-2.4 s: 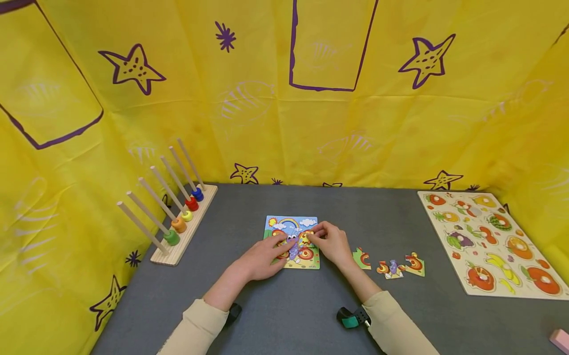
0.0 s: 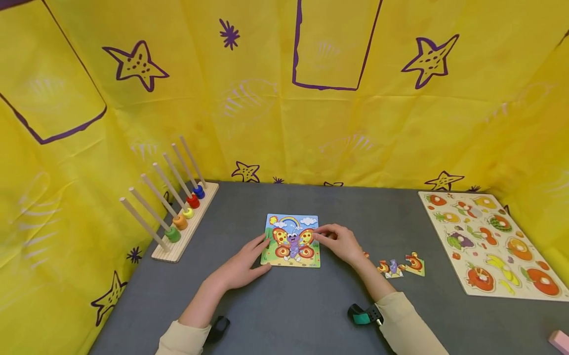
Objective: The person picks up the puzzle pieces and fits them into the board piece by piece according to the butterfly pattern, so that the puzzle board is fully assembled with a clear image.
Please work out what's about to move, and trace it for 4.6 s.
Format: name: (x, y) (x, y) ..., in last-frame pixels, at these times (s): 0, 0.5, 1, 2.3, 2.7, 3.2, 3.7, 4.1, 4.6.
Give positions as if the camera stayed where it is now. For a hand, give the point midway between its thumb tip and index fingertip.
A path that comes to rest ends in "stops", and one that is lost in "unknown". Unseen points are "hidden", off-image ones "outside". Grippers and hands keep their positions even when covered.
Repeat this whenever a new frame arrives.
green grass puzzle piece: (366, 254) (362, 259) (362, 258) (276, 252) stops
right hand: (313, 237) (357, 248) (364, 262) (281, 248) (278, 250) (276, 250) (275, 249) (275, 254) (275, 254)

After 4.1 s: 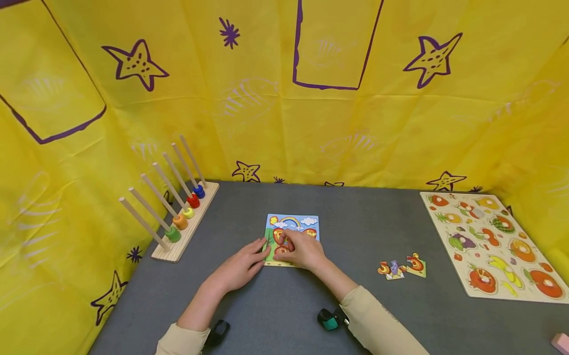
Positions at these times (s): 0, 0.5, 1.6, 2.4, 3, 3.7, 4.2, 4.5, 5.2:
puzzle piece with purple butterfly body: (392, 269) (392, 269) (392, 269) (391, 268) (382, 266) (309, 249) (291, 251) stops
right hand: (275, 254) (275, 254) (278, 255) (387, 267) (383, 268) (305, 249) (290, 251) stops

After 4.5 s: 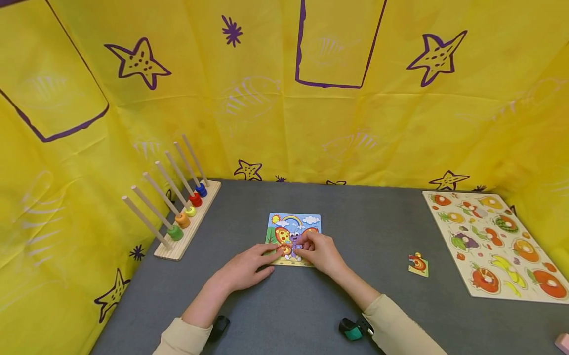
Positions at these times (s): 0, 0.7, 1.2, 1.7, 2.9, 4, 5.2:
corner puzzle piece with orange wing: (418, 264) (418, 264) (418, 264) (418, 264) (418, 263) (367, 254) (311, 253)
right hand: (293, 250) (292, 250) (293, 251) (294, 256) (408, 258) (368, 253) (309, 251)

